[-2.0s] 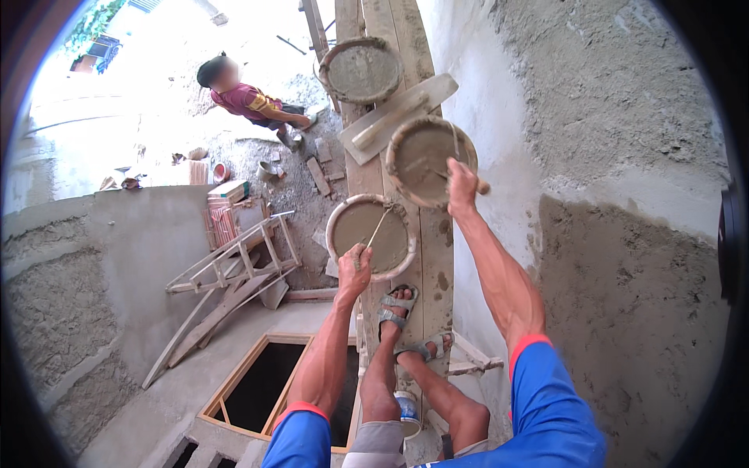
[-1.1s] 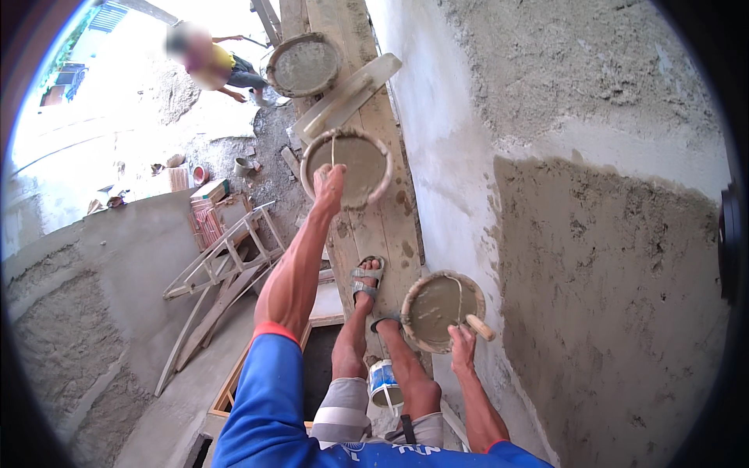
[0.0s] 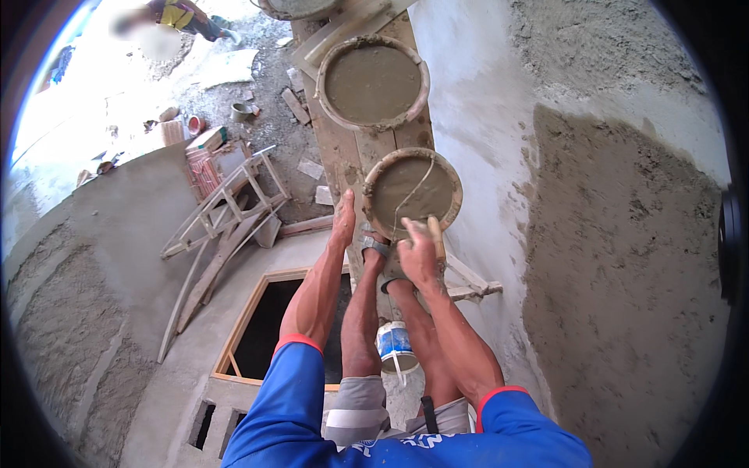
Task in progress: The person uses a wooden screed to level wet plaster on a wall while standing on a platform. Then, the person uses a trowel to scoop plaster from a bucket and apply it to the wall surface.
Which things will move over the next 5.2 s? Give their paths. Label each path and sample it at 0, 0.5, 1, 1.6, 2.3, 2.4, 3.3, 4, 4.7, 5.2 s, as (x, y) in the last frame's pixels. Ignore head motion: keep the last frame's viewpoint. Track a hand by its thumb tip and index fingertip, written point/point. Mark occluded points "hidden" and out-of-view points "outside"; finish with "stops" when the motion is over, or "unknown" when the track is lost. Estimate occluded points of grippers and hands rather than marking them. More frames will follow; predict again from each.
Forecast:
trowel with wooden handle: (434, 232) (418, 225) (437, 194) (417, 220) (424, 186) (418, 192) (441, 208) (426, 202) (414, 207) (424, 216)
left hand: (349, 192)/(353, 191) (382, 212)/(377, 201) (370, 270)/(360, 261) (416, 311)/(409, 299) (418, 311)/(414, 304) (418, 311)/(414, 304) (422, 309)/(419, 302) (428, 304)/(425, 299) stops
right hand: (410, 238)/(411, 223) (425, 242)/(430, 227) (443, 228)/(441, 208) (419, 244)/(420, 231) (432, 217)/(426, 197) (432, 223)/(426, 204) (455, 238)/(449, 219) (447, 227)/(436, 214) (430, 235)/(427, 221) (421, 246)/(419, 235)

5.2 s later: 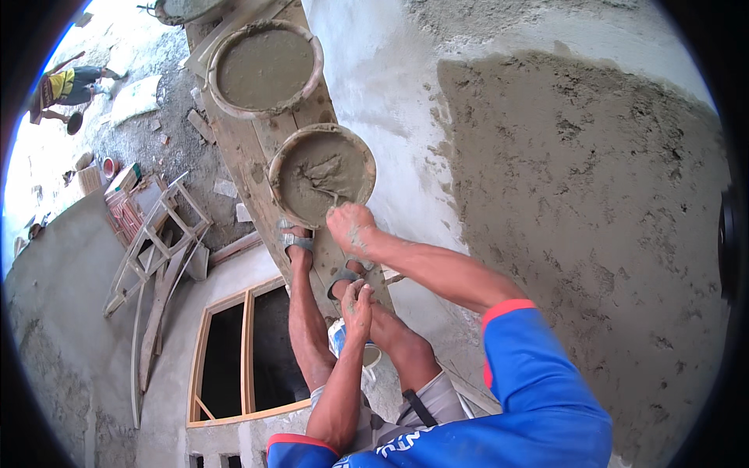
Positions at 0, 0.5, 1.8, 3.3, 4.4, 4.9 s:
trowel with wooden handle: (334, 195) (321, 196) (312, 188) (381, 197) (336, 187) (376, 201)
right hand: (339, 228)/(334, 217) (342, 224)/(339, 217) (339, 218)/(326, 204) (412, 218)/(415, 207) (359, 217)/(360, 197) (394, 220)/(402, 211)

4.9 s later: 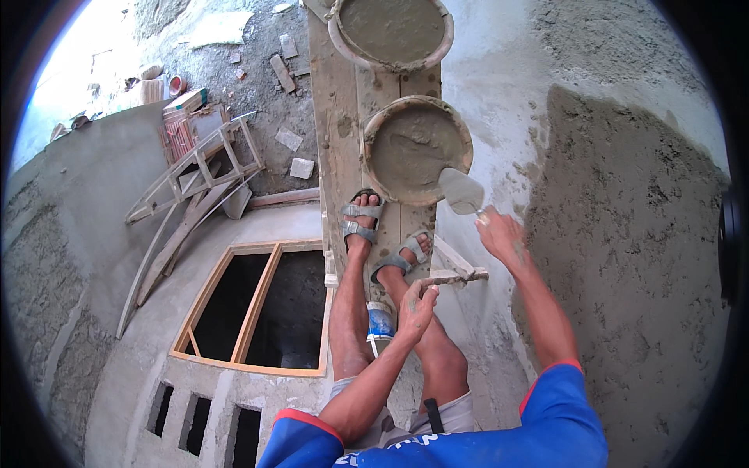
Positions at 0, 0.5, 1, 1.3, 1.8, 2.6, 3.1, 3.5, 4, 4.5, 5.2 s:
trowel with wooden handle: (467, 197) (425, 184) (455, 204) hidden hidden (478, 241) (419, 164) (450, 171) hidden hidden (481, 216)
left hand: (434, 287)/(432, 282) (435, 291)/(432, 284) (407, 281)/(407, 272) (352, 259)/(351, 246) (283, 263)/(281, 252) (419, 335)/(419, 324) (406, 331)/(405, 320) (405, 321)/(404, 310) (415, 308)/(414, 287) (369, 315)/(368, 295) (413, 338)/(411, 326)
right hand: (479, 222)/(488, 216) (436, 208)/(445, 201) (474, 246)/(479, 238) (662, 418)/(689, 387) unknown

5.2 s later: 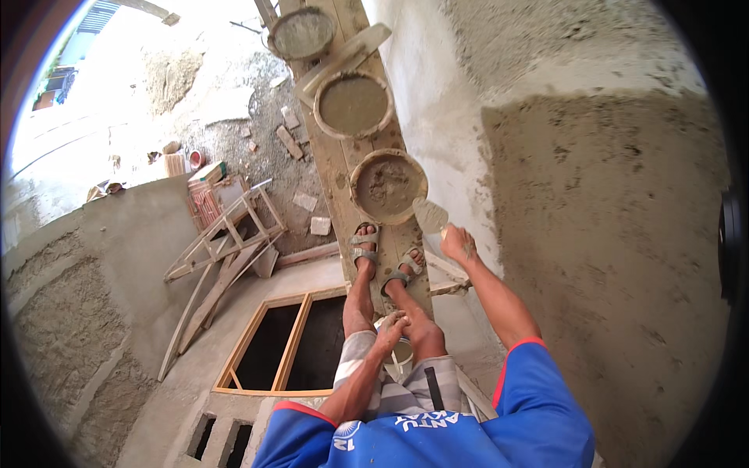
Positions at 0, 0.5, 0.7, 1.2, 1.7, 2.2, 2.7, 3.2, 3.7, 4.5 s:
trowel with wooden handle: (434, 220) (390, 196) (402, 202) (479, 217) hidden hidden (436, 243) (401, 195) (414, 199) hidden
left hand: (406, 317)/(406, 312) (399, 319)/(400, 314) (401, 317)/(401, 313) (390, 298)/(390, 287) (358, 246)/(358, 238) (326, 289)/(326, 275) (400, 314)/(401, 306) (405, 316)/(406, 310) (398, 312)/(400, 305) (356, 238)/(353, 227)
right hand: (447, 239)/(449, 233) (402, 212)/(404, 206) (414, 223)/(419, 217) (496, 269)/(511, 243) unknown

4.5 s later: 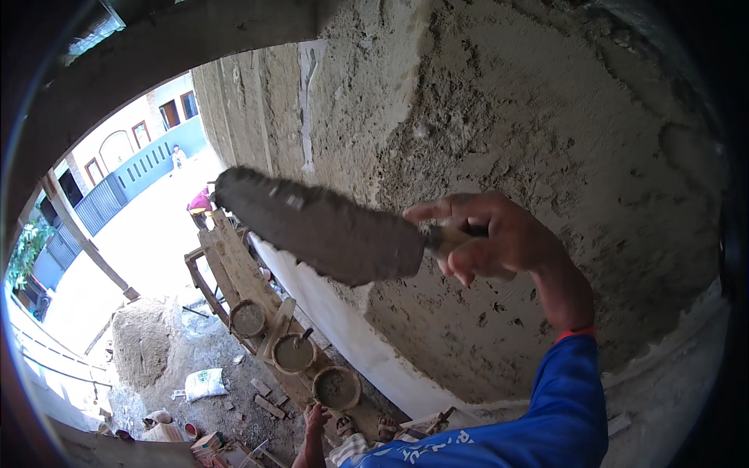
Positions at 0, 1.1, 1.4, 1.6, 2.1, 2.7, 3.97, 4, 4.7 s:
trowel with wooden handle: (357, 236) (462, 170) (464, 168) (472, 161) (464, 163) (410, 182) (368, 385) (367, 384) (352, 393)
left hand: (320, 402)/(319, 402) (309, 439)/(310, 441) (311, 429)/(314, 430) (316, 427)/(316, 425) (317, 432)/(313, 428) (311, 423)/(310, 420) (400, 440)/(403, 440) stops
right hand: (448, 250)/(421, 217) (471, 193)/(482, 177) (479, 185)/(490, 166) (493, 185)/(502, 163) (482, 180)/(491, 161) (487, 216)/(486, 179) (381, 386)/(382, 386) (379, 386)/(381, 385) (365, 398)/(366, 394)

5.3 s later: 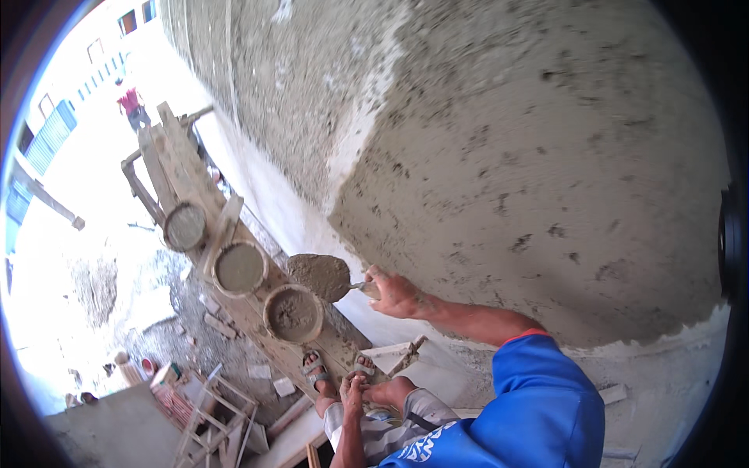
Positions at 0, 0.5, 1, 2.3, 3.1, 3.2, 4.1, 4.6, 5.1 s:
mortar bucket with tan rim: (294, 314) (294, 314) (294, 314) (291, 315) (288, 353) (301, 355) (404, 341) (379, 329) (361, 336)
trowel with wooden handle: (334, 280) (451, 245) (416, 301) (306, 312) (497, 320) (576, 136) (445, 358) (481, 342) (690, 135)
left hand: (355, 376)/(353, 370) (315, 361)/(312, 354) (318, 363)/(318, 360) (289, 343)/(293, 344) (283, 395)/(280, 389) (289, 401)/(286, 393) (374, 389)/(370, 379) (346, 378)/(337, 372) (330, 386)/(316, 366)
right hand: (368, 301)/(368, 278) (531, 268)/(527, 273) (448, 324)/(447, 309) (324, 319)/(324, 312) (610, 282)/(584, 251) (653, 192)/(643, 188) (465, 375)/(459, 352) (532, 365)/(536, 332) (714, 214)/(702, 189)

